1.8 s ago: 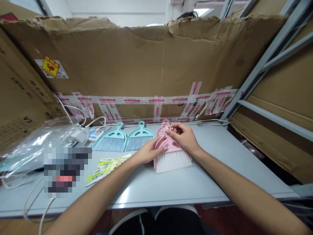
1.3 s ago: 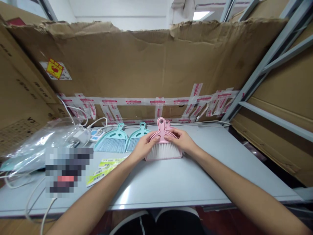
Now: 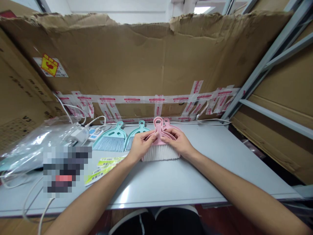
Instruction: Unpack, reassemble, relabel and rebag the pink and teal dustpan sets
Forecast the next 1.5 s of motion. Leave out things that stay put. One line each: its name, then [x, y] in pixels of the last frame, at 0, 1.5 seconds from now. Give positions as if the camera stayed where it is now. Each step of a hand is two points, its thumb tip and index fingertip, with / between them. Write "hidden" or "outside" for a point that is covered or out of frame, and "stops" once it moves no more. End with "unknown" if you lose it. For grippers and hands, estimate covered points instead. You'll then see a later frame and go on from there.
pink dustpan and brush set: [160, 142] [177, 134]
left hand: [159, 134]/[160, 137] [156, 130]/[155, 126]
right hand: [160, 138]/[162, 136] [178, 124]/[176, 123]

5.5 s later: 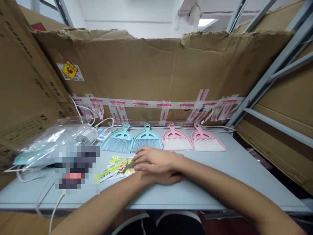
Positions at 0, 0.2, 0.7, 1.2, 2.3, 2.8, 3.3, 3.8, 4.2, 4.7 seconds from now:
green and white label card: [122, 161] [144, 150] [175, 130] [167, 133] [174, 147] [178, 152] [182, 144] [179, 150] [179, 148] [180, 147]
left hand: [181, 179]/[186, 170] [180, 168]/[183, 165] [160, 138]/[162, 130] [166, 135]/[168, 133] [164, 139]/[166, 139] [169, 143]/[169, 145] [173, 159]/[173, 152] [170, 154]/[171, 150] [167, 150]/[165, 152] [172, 150]/[171, 145]
right hand: [136, 171]/[132, 173] [157, 141]/[155, 143] [178, 140]/[174, 131] [168, 155]/[162, 144] [185, 151]/[185, 150] [187, 148]/[189, 147] [188, 138]/[190, 138] [190, 148]/[190, 146] [190, 150]/[190, 148] [188, 146]/[190, 144]

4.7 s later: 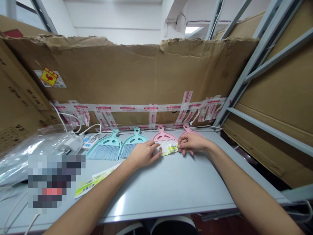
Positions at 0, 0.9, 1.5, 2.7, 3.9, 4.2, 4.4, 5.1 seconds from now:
green and white label card: [169, 149] [171, 159] [167, 154] [166, 145] [160, 145] [165, 146] stops
green and white label card: [91, 183] [91, 183] [91, 183] [91, 183] [91, 183] [109, 181] [114, 180] [136, 179]
left hand: [160, 154]/[160, 148] [161, 157]/[162, 156] [156, 151]/[158, 147] [157, 149]/[158, 147] [145, 136]/[147, 133] [134, 126]/[131, 132] [129, 124]/[124, 132] [149, 142]/[144, 146]
right hand: [176, 148]/[179, 147] [181, 157]/[181, 154] [176, 153]/[176, 150] [173, 145]/[174, 146] [164, 147]/[160, 144] [130, 201]/[122, 181] [105, 209]/[97, 191] [161, 180]/[150, 171]

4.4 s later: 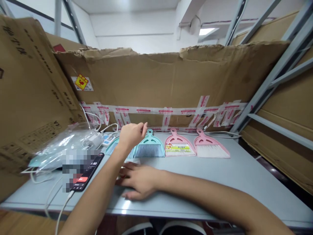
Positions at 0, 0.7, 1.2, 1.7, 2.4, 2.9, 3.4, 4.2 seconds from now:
pink dustpan and brush set: [209, 146] [209, 146] [207, 144] [211, 144] [182, 146] [183, 144] stops
green and white label card: hidden [161, 171] [169, 172] [169, 175] [168, 177] [168, 176] [177, 189] [179, 184]
green and white label card: hidden [162, 178] [191, 168] [192, 173] [183, 172] stops
green and white label card: [135, 175] [156, 176] [174, 174] [173, 177] [176, 179] stops
left hand: [146, 125]/[140, 132] [163, 143]/[158, 147] [177, 166]/[168, 165] [178, 169]/[169, 167] [178, 163]/[170, 165] [176, 157]/[169, 160] [175, 154]/[169, 158] [177, 156]/[173, 158]
right hand: [124, 200]/[117, 183] [176, 181]/[165, 171] [208, 135]/[208, 136] [206, 136]/[204, 136] [187, 137]/[186, 135] [187, 185]/[181, 170] [192, 191]/[183, 181] [192, 174]/[189, 171]

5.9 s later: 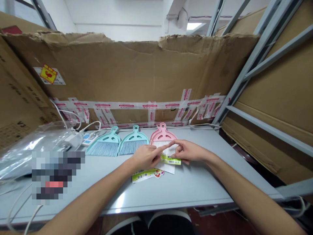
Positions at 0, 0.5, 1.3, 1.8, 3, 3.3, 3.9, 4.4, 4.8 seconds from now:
green and white label card: [170, 159] [170, 159] [168, 148] stops
green and white label card: [165, 168] [165, 168] [165, 168] [165, 168] [159, 161] [162, 150] [136, 144] [130, 157] [127, 157]
left hand: [158, 155]/[169, 145] [158, 157]/[167, 151] [160, 150]/[160, 149] [159, 149]/[159, 150] [159, 146]/[158, 148] [151, 139]/[154, 152] [133, 135]/[126, 148] [127, 151]/[118, 161] [127, 148]/[114, 159]
right hand: [171, 158]/[168, 149] [171, 157]/[167, 144] [170, 145]/[170, 137] [172, 143]/[170, 135] [168, 164]/[163, 164] [169, 147]/[167, 146] [143, 147]/[144, 145] [143, 160]/[138, 160] [141, 157]/[136, 158]

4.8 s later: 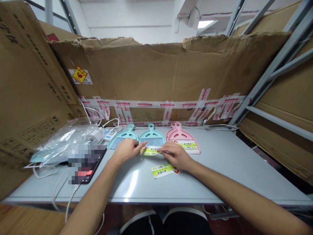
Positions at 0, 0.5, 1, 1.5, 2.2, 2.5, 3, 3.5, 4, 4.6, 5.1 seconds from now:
left hand: [146, 144]/[135, 153] [148, 145]/[140, 153] [146, 144]/[139, 153] [147, 146]/[140, 155] [146, 145]/[139, 154] [145, 144]/[139, 153] [145, 143]/[138, 152] [143, 142]/[141, 146] [144, 145]/[141, 150] [146, 147]/[142, 153] [146, 145]/[139, 152]
right hand: [162, 152]/[156, 153] [162, 151]/[157, 151] [161, 152]/[156, 151] [161, 151]/[156, 152] [162, 150]/[157, 150] [162, 150]/[156, 151] [162, 149]/[157, 148] [158, 150]/[157, 144] [158, 151]/[158, 149] [159, 156]/[157, 153] [160, 154]/[158, 150]

